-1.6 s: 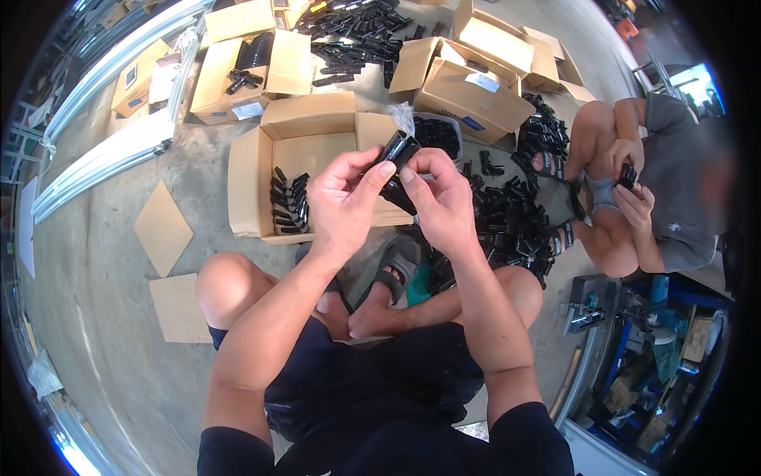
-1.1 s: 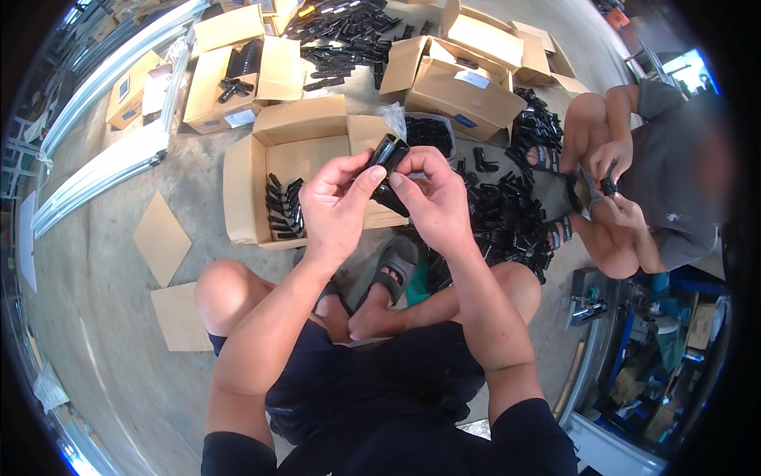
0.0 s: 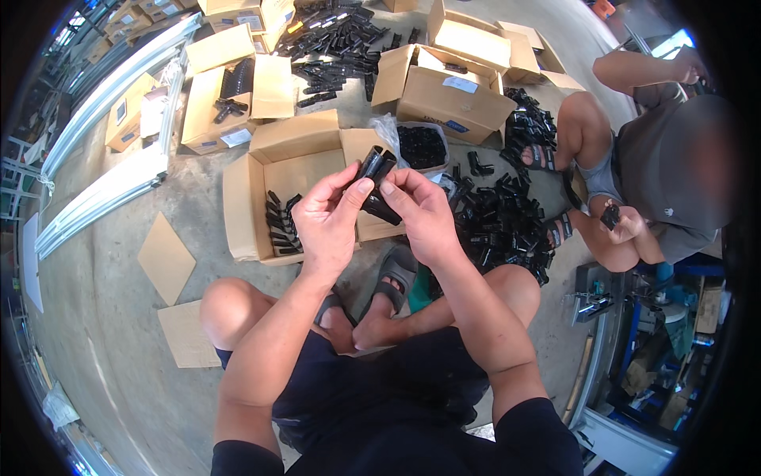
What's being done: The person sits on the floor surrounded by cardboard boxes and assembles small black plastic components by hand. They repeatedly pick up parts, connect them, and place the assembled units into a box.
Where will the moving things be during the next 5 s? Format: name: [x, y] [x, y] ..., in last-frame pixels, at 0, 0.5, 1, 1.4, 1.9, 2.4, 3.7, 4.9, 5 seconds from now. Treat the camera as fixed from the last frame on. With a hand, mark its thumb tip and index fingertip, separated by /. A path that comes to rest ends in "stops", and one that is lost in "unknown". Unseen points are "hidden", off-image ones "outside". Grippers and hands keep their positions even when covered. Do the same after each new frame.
black L-shaped pipe joint: [375, 181] [361, 175] [363, 175] [368, 188] [416, 186] hidden hidden hidden hidden
left hand: [364, 184]/[356, 164] [347, 179]/[343, 163] [352, 182]/[346, 163] [351, 182]/[347, 163] [369, 171]/[368, 153] outside [256, 109]/[265, 102] [256, 111]/[274, 115] [252, 105]/[277, 111]
right hand: [382, 190]/[382, 189] [364, 197]/[368, 185] [373, 189]/[375, 189] [382, 187]/[373, 189] [425, 205]/[422, 187] [509, 241]/[518, 235] [304, 198]/[304, 196] [334, 212]/[337, 207] [330, 201]/[332, 195]

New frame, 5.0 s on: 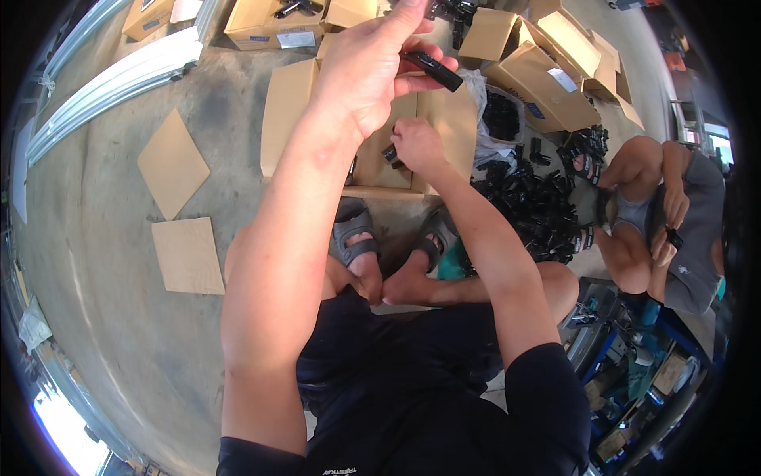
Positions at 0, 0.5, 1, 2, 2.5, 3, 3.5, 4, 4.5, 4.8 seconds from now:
black L-shaped joint half: [428, 65] [492, 111] [519, 139] [514, 141] [538, 178] [535, 178] [540, 178] [540, 179] [539, 179] [525, 157]
black L-shaped joint half: [392, 154] [534, 116] [521, 149] [519, 147] [544, 170] [541, 170] [545, 170] [545, 171] [544, 171] [527, 149]
left hand: [419, 7]/[432, 28] [502, 100]/[498, 95] [522, 122]/[517, 124] [517, 123]/[517, 120] [543, 184]/[539, 161] [539, 189]/[537, 162] [539, 188]/[539, 158] [539, 188]/[537, 163] [542, 196]/[540, 165] [526, 176]/[523, 141]
right hand: [396, 139]/[400, 133] [552, 135]/[546, 126] [545, 187]/[550, 175] [531, 433]/[529, 434] [558, 191]/[553, 162] [556, 180]/[549, 158] [560, 179]/[553, 160] [561, 174]/[553, 158] [560, 180]/[555, 156] [586, 148]/[573, 132]

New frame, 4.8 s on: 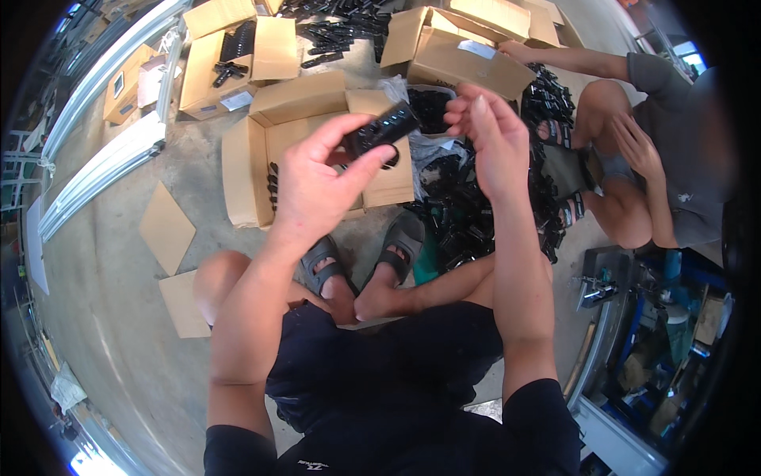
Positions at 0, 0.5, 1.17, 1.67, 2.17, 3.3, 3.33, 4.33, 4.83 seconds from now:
black L-shaped joint half: [380, 137] [354, 126] [342, 115] [353, 125] [376, 137] [395, 147] [396, 145] [369, 121] [355, 112]
black L-shaped joint half: [380, 129] [353, 119] [341, 111] [354, 118] [379, 131] [398, 137] [399, 136] [376, 122] [363, 110]
left hand: [388, 155]/[376, 123] [359, 139]/[341, 110] [344, 128]/[326, 99] [351, 140]/[336, 110] [368, 156]/[360, 127] [394, 155]/[388, 124] [395, 154]/[388, 122] [353, 112]/[354, 98] [338, 105]/[338, 94]
right hand: [473, 99]/[459, 90] [447, 136]/[450, 137] [426, 114]/[427, 111] [421, 114]/[423, 99] [396, 163]/[389, 145] [409, 149]/[400, 124] [410, 146]/[401, 122] [437, 167]/[438, 168] [428, 181]/[429, 179]

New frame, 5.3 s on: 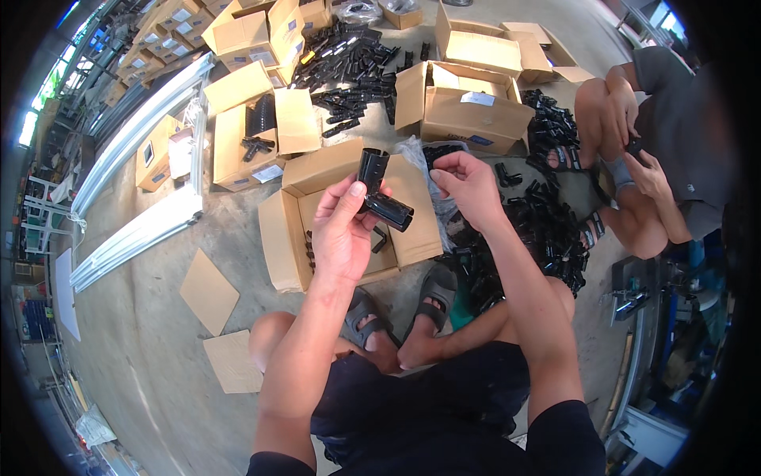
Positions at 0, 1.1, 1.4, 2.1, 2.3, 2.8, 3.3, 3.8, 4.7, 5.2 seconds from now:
black L-shaped joint half: [375, 194] [403, 192] [405, 191] [406, 186] [408, 186] [409, 185] [409, 192] stops
black L-shaped joint half: [380, 190] [409, 190] [411, 188] [413, 181] [413, 181] [415, 180] [415, 189] stops
left hand: [358, 187]/[359, 177] [393, 192]/[388, 181] [397, 192]/[390, 181] [401, 194]/[394, 182] stops
right hand: [435, 174]/[436, 173] [417, 187]/[414, 186] [418, 187]/[414, 186] [421, 194]/[419, 192] [416, 195]/[415, 192] [422, 192]/[418, 189] [422, 195]/[419, 193] stops

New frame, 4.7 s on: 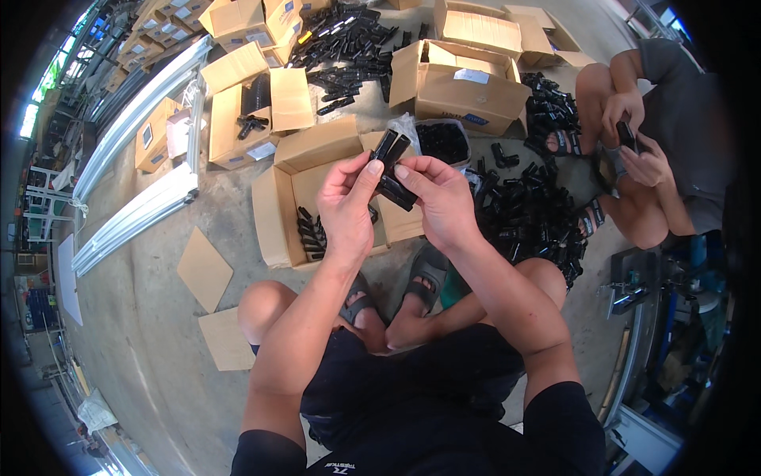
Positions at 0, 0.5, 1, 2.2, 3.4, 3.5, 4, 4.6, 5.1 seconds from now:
black L-shaped joint half: [386, 168] [392, 166] [392, 166] [395, 166] [394, 165] [384, 164] [413, 180] [406, 179] [369, 161]
black L-shaped joint half: [394, 164] [399, 161] [397, 160] [402, 159] [400, 161] [389, 160] [414, 173] [406, 172] [367, 156]
left hand: [374, 166]/[371, 155] [380, 166]/[376, 155] [379, 167]/[376, 157] [383, 168]/[377, 156] [379, 164]/[376, 154] [369, 159]/[370, 153] [397, 180]/[394, 156] [407, 197]/[401, 172] [375, 171]/[358, 150]
right hand: [402, 169]/[400, 164] [402, 169]/[401, 166] [405, 168]/[408, 171] [405, 173]/[408, 169] [411, 173]/[410, 164] [418, 180]/[411, 160] [410, 197]/[408, 162] [430, 169]/[418, 149] [446, 154]/[447, 155]

